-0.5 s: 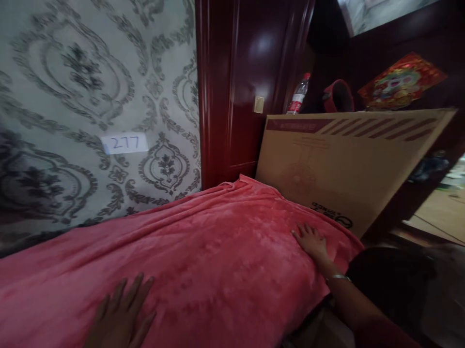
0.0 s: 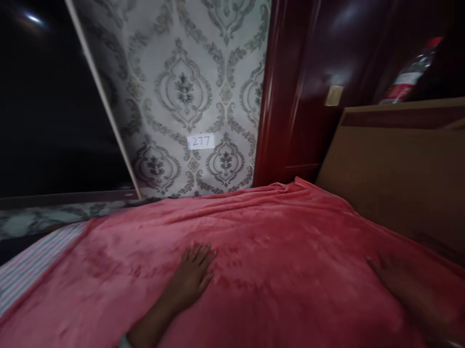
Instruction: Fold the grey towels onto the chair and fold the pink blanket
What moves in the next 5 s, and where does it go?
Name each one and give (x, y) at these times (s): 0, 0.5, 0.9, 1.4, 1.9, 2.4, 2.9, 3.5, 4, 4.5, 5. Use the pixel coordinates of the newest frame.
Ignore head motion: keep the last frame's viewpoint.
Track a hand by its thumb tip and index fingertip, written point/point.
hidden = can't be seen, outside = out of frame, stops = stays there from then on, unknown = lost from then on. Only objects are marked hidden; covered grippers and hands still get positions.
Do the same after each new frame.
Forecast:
pink fleece blanket: (222, 261) (222, 262) (219, 250) (214, 244) (216, 240) (215, 242) (218, 237) (221, 239) stops
left hand: (209, 271)/(216, 253) (209, 276)/(218, 255) (208, 258)/(212, 258) (204, 202)/(204, 200) (198, 189)/(200, 190) (204, 198)/(205, 199) (219, 203)/(222, 203) (232, 213)/(231, 215) (232, 216)/(231, 204) (222, 206)/(216, 201) (216, 202)/(215, 200)

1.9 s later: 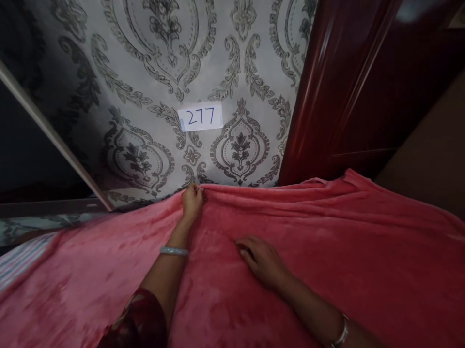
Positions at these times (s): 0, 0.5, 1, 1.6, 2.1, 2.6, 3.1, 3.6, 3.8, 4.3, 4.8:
pink fleece blanket: (225, 271) (224, 273) (229, 266) (234, 262) (234, 260) (233, 265) (232, 267) (230, 263) (228, 255) stops
left hand: (200, 189)/(203, 189) (209, 202)/(211, 202) (230, 210)/(234, 210) (249, 227)/(248, 229) (249, 230)/(248, 210) (235, 213)/(226, 203) (226, 208)/(225, 203) (237, 216)/(234, 203) (237, 215)/(234, 203) (246, 221)/(247, 211) (240, 218)/(237, 205)
right hand: (243, 250)/(235, 246) (244, 251)/(234, 247) (244, 249)/(235, 247) (279, 198)/(272, 191) (280, 189)/(274, 184) (254, 212)/(253, 201) (258, 210)/(256, 198) (257, 213)/(254, 201) (264, 207)/(260, 200) (319, 187)/(314, 182) (307, 193)/(308, 180)

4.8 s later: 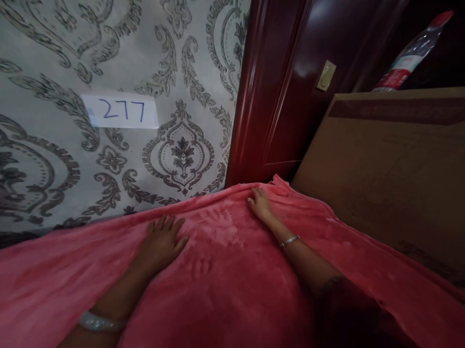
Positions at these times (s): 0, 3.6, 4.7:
pink fleece blanket: (171, 285) (180, 275) (178, 278)
right hand: (249, 200)/(250, 189) (284, 192)/(285, 183) (274, 215)/(273, 205)

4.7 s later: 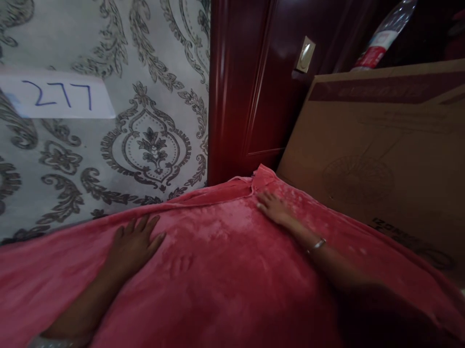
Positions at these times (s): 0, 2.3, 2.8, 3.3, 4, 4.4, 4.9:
pink fleece blanket: (149, 285) outside stops
right hand: (257, 205)/(257, 196) (211, 305)/(201, 274) (211, 309)/(202, 276) (209, 308)/(200, 279) outside outside (228, 282)/(226, 257)

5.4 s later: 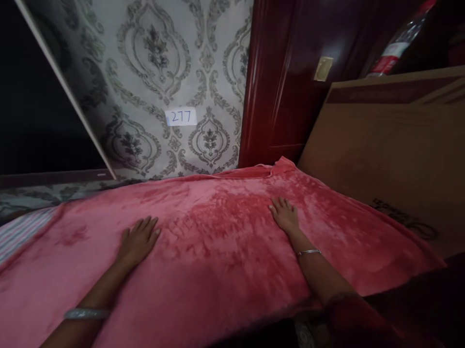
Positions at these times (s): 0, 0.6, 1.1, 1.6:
left hand: (157, 228)/(158, 217) (280, 218)/(277, 204) (185, 223)/(184, 213) (218, 253)/(219, 231)

